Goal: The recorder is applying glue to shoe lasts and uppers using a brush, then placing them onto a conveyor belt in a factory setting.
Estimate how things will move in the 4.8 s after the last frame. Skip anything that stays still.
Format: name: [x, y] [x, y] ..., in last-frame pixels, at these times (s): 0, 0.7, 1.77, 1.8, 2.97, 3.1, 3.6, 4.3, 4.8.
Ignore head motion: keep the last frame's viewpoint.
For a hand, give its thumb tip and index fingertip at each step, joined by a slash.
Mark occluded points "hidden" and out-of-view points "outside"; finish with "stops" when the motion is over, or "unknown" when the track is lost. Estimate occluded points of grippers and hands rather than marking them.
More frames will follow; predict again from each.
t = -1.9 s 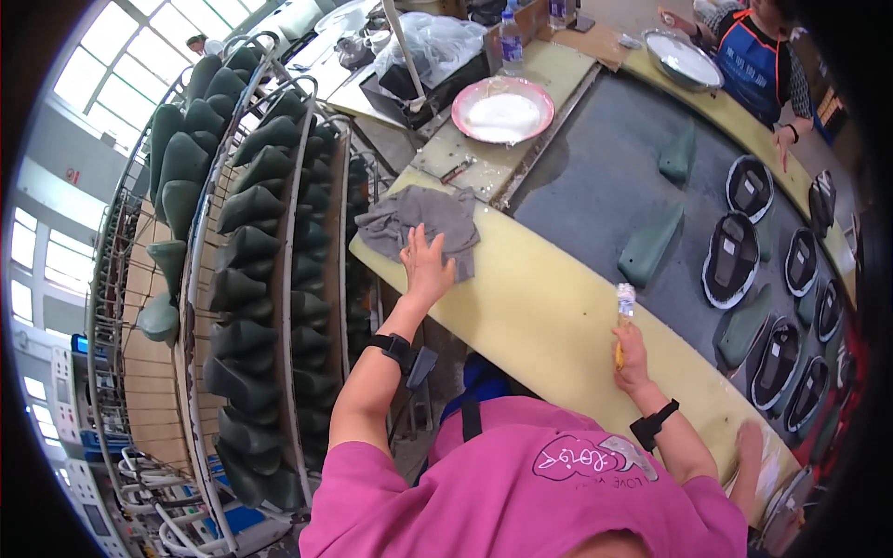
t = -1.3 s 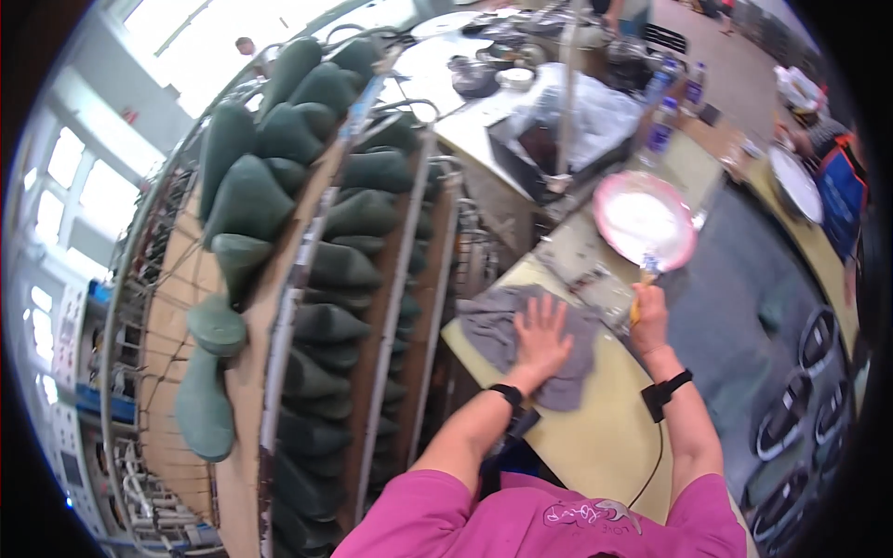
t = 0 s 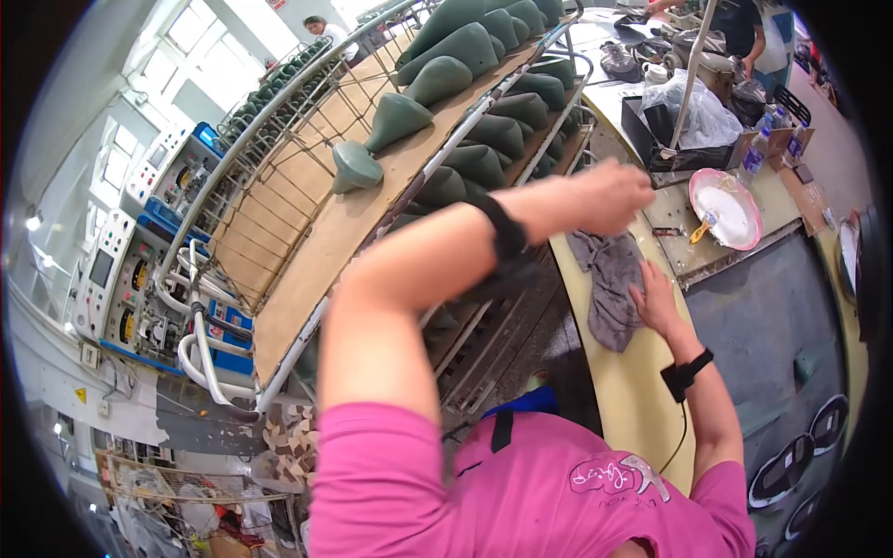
green shoe last: [357, 167] [376, 178] [647, 351] [653, 361] [663, 371] stops
green shoe last: [398, 120] [397, 128] [674, 417] [674, 422] hidden hidden [671, 421] [684, 445] [689, 488]
green shoe last: [437, 80] [437, 80] [437, 80] [437, 80] [442, 83] [435, 90] [554, 91] [705, 515] [683, 528]
left hand: [626, 216]/[643, 200] [363, 188]/[374, 158] [696, 317]/[680, 310] [696, 329]/[679, 319] [558, 345]/[558, 333] [543, 339]/[543, 330] [566, 340]/[571, 328] [650, 464]/[671, 428] [676, 496]/[697, 475]
right hand: [633, 290]/[642, 262] [415, 127]/[416, 113] [730, 401]/[732, 400] [729, 405]/[733, 402] [473, 86]/[479, 65] [459, 86]/[470, 71] [654, 30]/[639, 35] [727, 482]/[730, 481] [744, 472]/[752, 463]

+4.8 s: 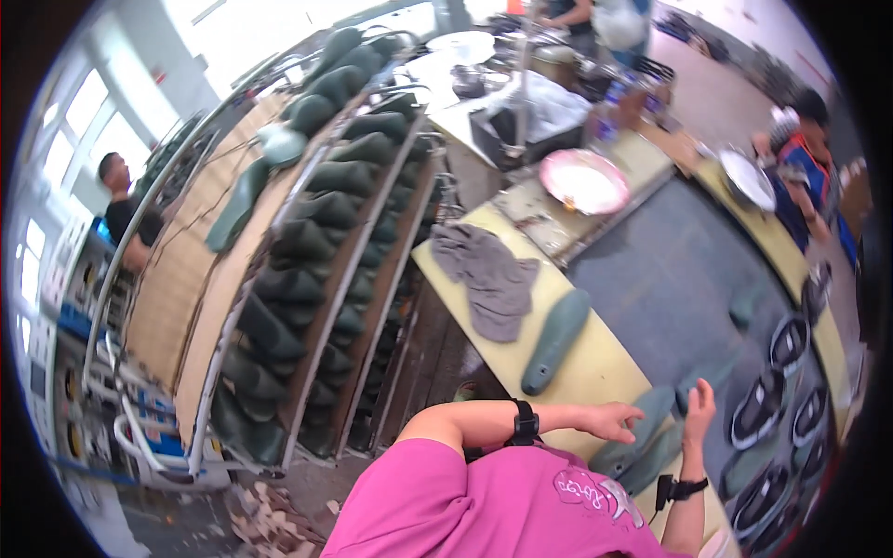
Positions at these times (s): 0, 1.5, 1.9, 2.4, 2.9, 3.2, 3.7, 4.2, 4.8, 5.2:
yellow-handled glue brush: [571, 201] [571, 201] [571, 201] [571, 201] [571, 201] [566, 213] [557, 219] [611, 261] [654, 342] [664, 395]
green shoe last: [557, 339] [557, 339] [557, 339] [556, 339] [534, 334] [542, 340] [541, 341] [533, 328] [584, 329] [627, 306]
green shoe last: [280, 145] [280, 152] [462, 172] [598, 388] [580, 391] stops
left hand: [628, 440]/[641, 416] [431, 331]/[436, 315] [475, 350]/[480, 337] [560, 367]/[550, 330] [540, 343]/[528, 308] [553, 351]/[544, 323] [553, 354]/[544, 325] [546, 330]/[544, 311] [583, 332]/[595, 314] [629, 310]/[632, 300]
right hand: [693, 391]/[697, 380] [296, 145]/[305, 125] [552, 125]/[547, 117] [637, 342]/[639, 342] [590, 267]/[590, 243] [581, 224]/[575, 210] [557, 228]/[560, 226] [608, 279]/[608, 270] [645, 353]/[645, 348] [641, 412]/[648, 404]

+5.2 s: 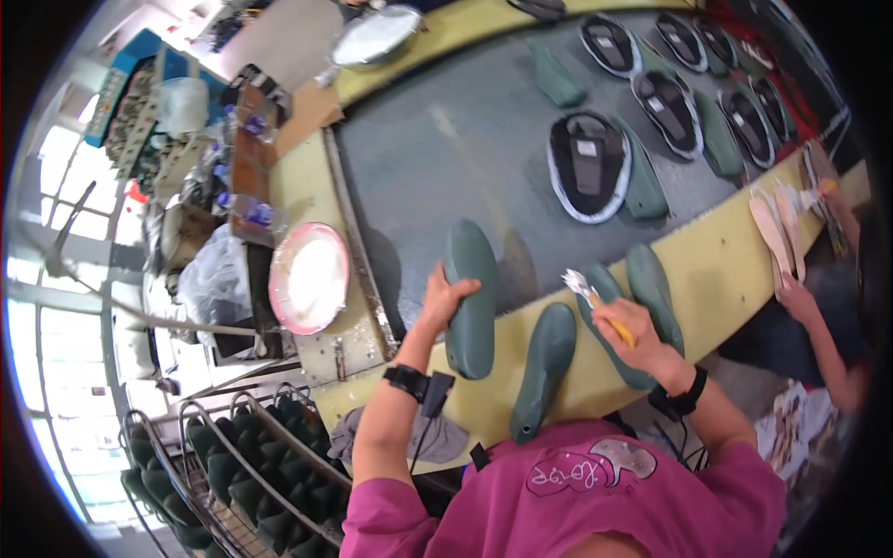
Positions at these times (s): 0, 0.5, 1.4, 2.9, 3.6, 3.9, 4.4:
yellow-handled glue brush: [599, 307] [583, 219] [606, 317] [637, 292] [661, 300] [650, 306] [610, 319]
green shoe last: [470, 297] [501, 271] [463, 143] [483, 115] stops
green shoe last: [614, 324] [614, 324] [614, 324] [614, 324] [614, 324] [614, 324] [570, 344]
green shoe last: [544, 370] [544, 370] [544, 370] [552, 351] [518, 218] [549, 212] [549, 212]
left hand: [475, 283]/[463, 263] [502, 275]/[499, 242] [482, 186]/[462, 151] [539, 356]/[540, 325] [506, 199]/[486, 203] [538, 266]/[521, 260] [567, 361]/[535, 311]
right hand: [602, 327]/[598, 319] [578, 240]/[572, 244] [597, 366]/[591, 339] [605, 293]/[595, 299] [630, 335]/[632, 318] [626, 339]/[621, 318] [586, 334]/[581, 319]

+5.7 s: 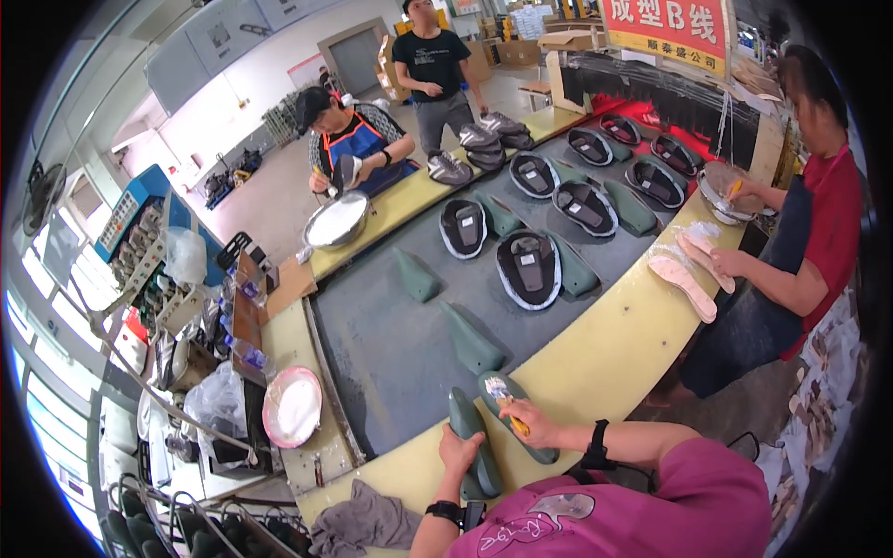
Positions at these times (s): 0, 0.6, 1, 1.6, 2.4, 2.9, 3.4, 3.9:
yellow-handled glue brush: [508, 406] [460, 399] [528, 348] [556, 382] [559, 384] [545, 371] [531, 364] [471, 383]
green shoe last: [473, 441] [439, 465] [404, 442] [380, 374] [354, 314] stops
green shoe last: [518, 416] [518, 416] [518, 416] [518, 416] [518, 416] [515, 416] [491, 444] [454, 451]
left hand: [482, 434]/[454, 425] [454, 467]/[439, 439] [419, 440]/[410, 423] [398, 393]/[363, 376] [442, 363]/[420, 358] [532, 423]/[504, 396] [498, 434]/[474, 418] [455, 453]/[450, 429]
right hand: [513, 426]/[502, 415] [461, 399]/[465, 406] [530, 366]/[527, 356] [559, 401]/[552, 391] [564, 403]/[557, 392] [550, 384]/[542, 374] [535, 377]/[530, 368] [476, 371]/[471, 381]

